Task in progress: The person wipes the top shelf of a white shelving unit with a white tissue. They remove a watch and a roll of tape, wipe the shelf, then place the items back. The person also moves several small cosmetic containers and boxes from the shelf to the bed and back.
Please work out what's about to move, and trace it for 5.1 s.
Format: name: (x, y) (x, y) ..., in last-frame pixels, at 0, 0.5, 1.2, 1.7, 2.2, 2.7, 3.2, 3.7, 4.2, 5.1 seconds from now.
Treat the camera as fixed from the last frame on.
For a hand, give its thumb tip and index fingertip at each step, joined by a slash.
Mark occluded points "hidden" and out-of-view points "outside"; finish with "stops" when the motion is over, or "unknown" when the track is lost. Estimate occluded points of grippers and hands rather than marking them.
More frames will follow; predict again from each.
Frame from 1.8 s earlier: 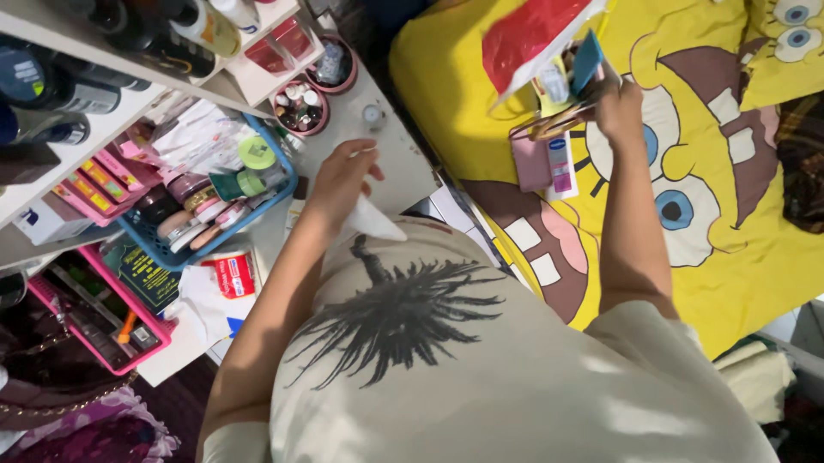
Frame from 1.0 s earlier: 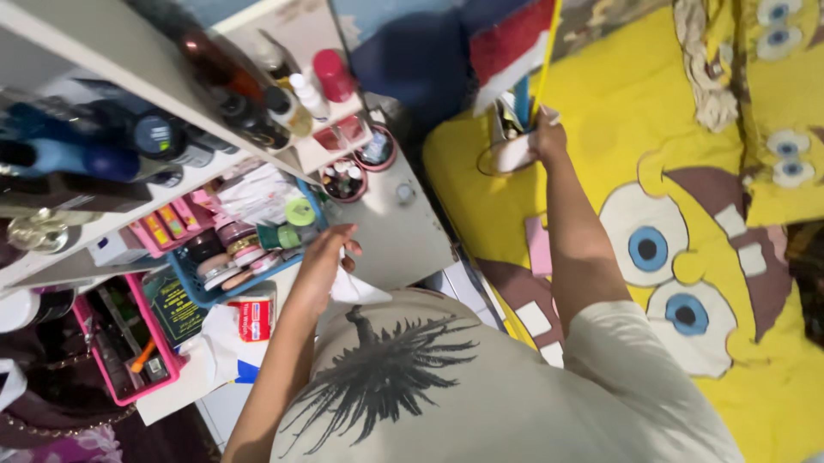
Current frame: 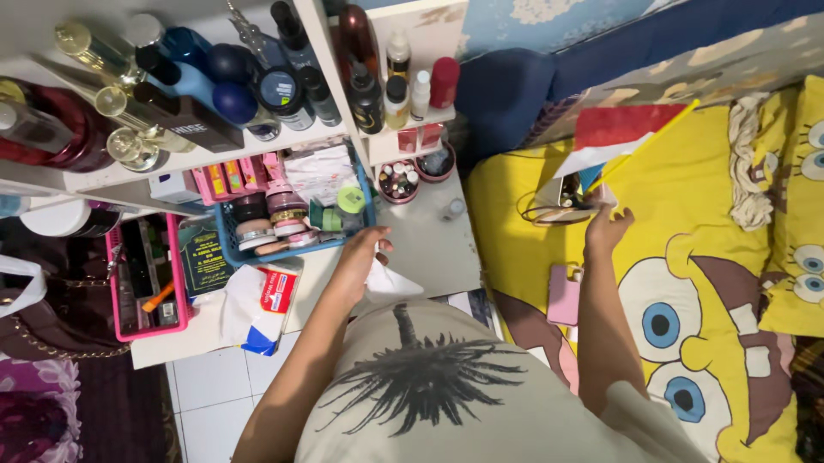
white tissue: (389, 280) (376, 258) (393, 246) (389, 250) (399, 241) (395, 246) (445, 305) (465, 316) (457, 260) (478, 140)
white holder with flag and comb: (566, 199) (590, 198) stops
small clear bottle with silver cap: (453, 210) (453, 210) (546, 258) (570, 267) stops
pink cup with pale blue packet: (434, 161) (434, 161) (434, 161) (419, 165) (468, 236) (540, 324) (555, 305) (566, 293) stops
pink cup of small cosmetics: (398, 180) (398, 180) (398, 180) (398, 180) (393, 194) (401, 211) (495, 272) (574, 325) (602, 319) (602, 295)
left hand: (379, 234)/(389, 233) (363, 251)/(362, 227) (376, 243)/(376, 245) (376, 212)/(381, 222) (386, 208)/(383, 212) (381, 214)/(381, 209) (456, 263)/(461, 248) (486, 286)/(481, 280) (446, 232)/(451, 235) (428, 163)/(392, 137)
right hand: (610, 196)/(633, 203) (437, 229)/(462, 199) (529, 255)/(546, 258) (426, 195)/(426, 176) (464, 265)/(466, 262) (521, 337)/(527, 339) (521, 311)/(528, 307) (575, 340)/(564, 327) (602, 333)/(594, 327) (466, 154)/(478, 134)

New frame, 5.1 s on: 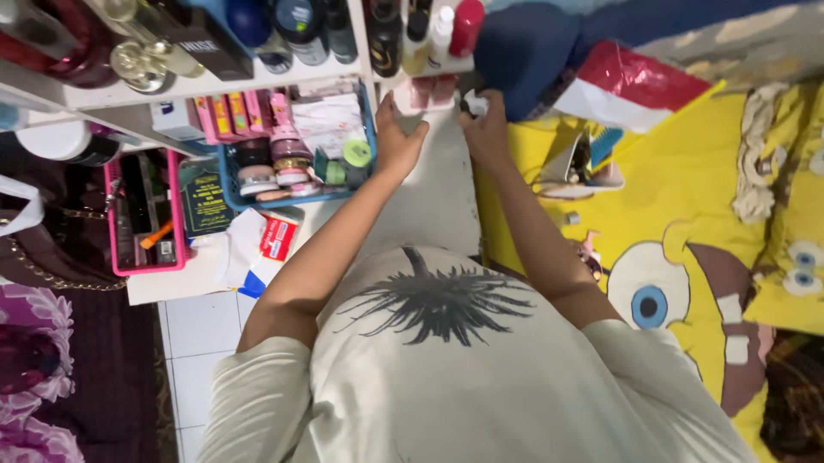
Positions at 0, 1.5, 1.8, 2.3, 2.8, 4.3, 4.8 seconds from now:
white tissue: (475, 104) hidden hidden (465, 135) hidden hidden (465, 74)
bunch of red and pink cosmetic boxes: (431, 93) (428, 196) (426, 199) (416, 198) stops
left hand: (424, 123)/(388, 95) (434, 205)/(401, 188) (420, 207)/(393, 189) (412, 206)/(398, 197) (399, 215)/(394, 210) (365, 201)/(356, 190) (399, 127)/(376, 100)
right hand: (462, 118)/(476, 98) (424, 211)/(424, 212) (433, 206)/(452, 198) (464, 147)/(468, 134) (408, 89)/(408, 91) (399, 79)/(392, 69) (455, 88)/(489, 53)

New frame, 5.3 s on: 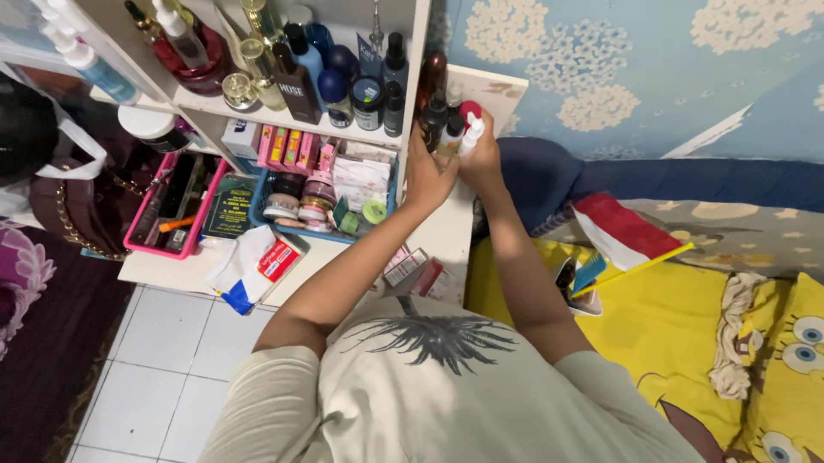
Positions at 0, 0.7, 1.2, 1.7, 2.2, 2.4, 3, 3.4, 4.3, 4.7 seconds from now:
white tissue: (472, 131) hidden hidden hidden hidden hidden (403, 234) (455, 122) (436, 118) (469, 116)
bunch of spray and cosmetic bottles: (447, 122) (433, 121) (443, 138) (425, 197) (324, 253) (319, 254) (329, 254) (335, 257) (323, 239) (323, 239)
right hand: (435, 155)/(476, 109) (440, 139)/(446, 115) (459, 142)/(463, 127) (428, 217)/(448, 195) (343, 278)/(342, 256) (339, 277)/(347, 252) (399, 238)/(411, 227) (451, 129)/(458, 121) (434, 134)/(431, 127) (476, 134)/(472, 116)

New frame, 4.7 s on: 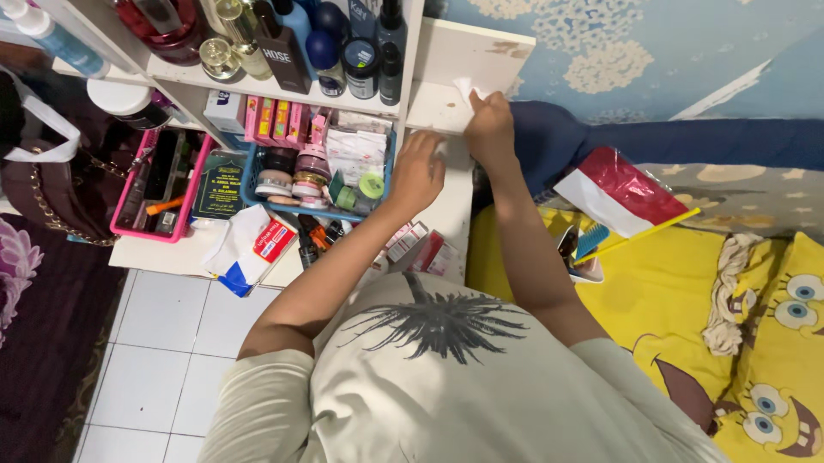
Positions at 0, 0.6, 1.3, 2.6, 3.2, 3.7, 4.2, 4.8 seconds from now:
white tissue: (465, 90) (451, 98) (435, 107) hidden (441, 101) (471, 102) (485, 73) (503, 35)
left hand: (438, 159)/(442, 134) (474, 122)/(474, 109) (410, 132)/(397, 104) (407, 100)/(397, 99) stops
right hand: (473, 109)/(468, 90) (479, 146)/(481, 118) (431, 130)/(433, 115) (393, 174)/(418, 102) (401, 171)/(424, 100) (494, 112)/(477, 96) (427, 64)/(424, 31) (493, 70)/(510, 35)

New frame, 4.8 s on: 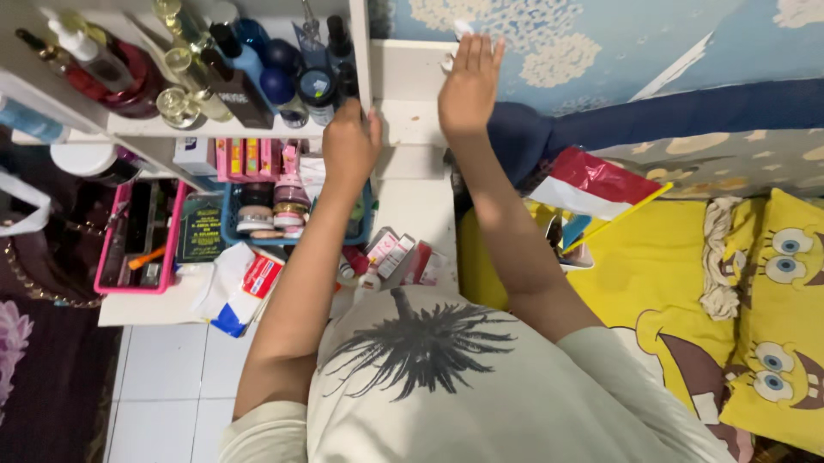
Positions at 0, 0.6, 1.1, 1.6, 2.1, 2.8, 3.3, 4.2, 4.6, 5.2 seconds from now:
white tissue: (461, 33) (450, 39) (440, 45) outside outside (373, 29) (422, 96) (471, 162) hidden hidden
left hand: (372, 111)/(361, 114) (376, 123)/(365, 122) (358, 114)/(348, 116) (353, 108)/(341, 112) (356, 113)/(345, 115) (343, 142)/(339, 125) (356, 158)/(358, 151) (351, 202)/(352, 195) (351, 209)/(350, 203) (368, 212)/(368, 206)

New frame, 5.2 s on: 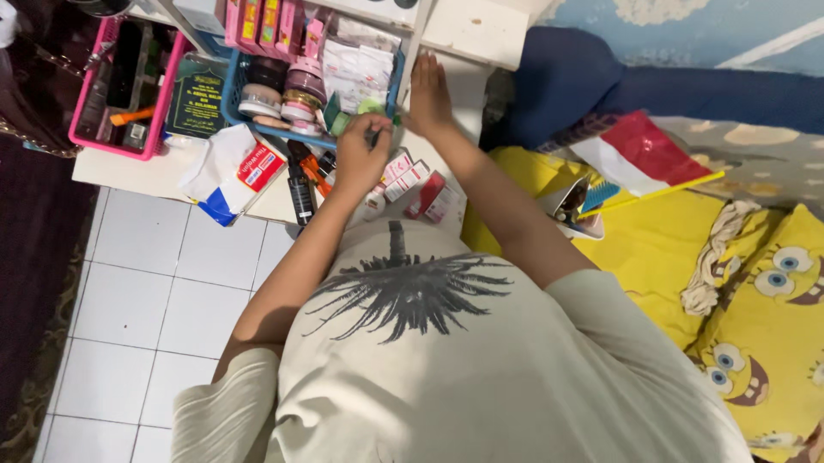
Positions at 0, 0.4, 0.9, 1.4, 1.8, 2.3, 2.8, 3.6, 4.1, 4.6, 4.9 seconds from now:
white tissue: hidden hidden hidden (486, 81) (479, 86) (548, 16) (560, 22) (526, 34) (493, 63) (467, 85) (449, 82)
left hand: (383, 131)/(384, 123) (385, 138)/(386, 130) (389, 141)/(389, 132) (389, 142)/(389, 134) (391, 143)/(391, 136) (396, 146)/(397, 137) (394, 147)/(393, 139) (396, 148)/(397, 142) (395, 150)/(395, 145) (391, 150)/(391, 145) (388, 152)/(389, 147)
right hand: (400, 118)/(419, 63) (438, 122)/(479, 72) (396, 119)/(426, 58) (473, 105)/(486, 82) (473, 108)/(477, 96) (548, 19)/(559, 11) (554, 18)/(564, 16) (513, 50)/(516, 49) (496, 60)/(501, 51) (466, 80)/(470, 72) (444, 81)/(456, 68)

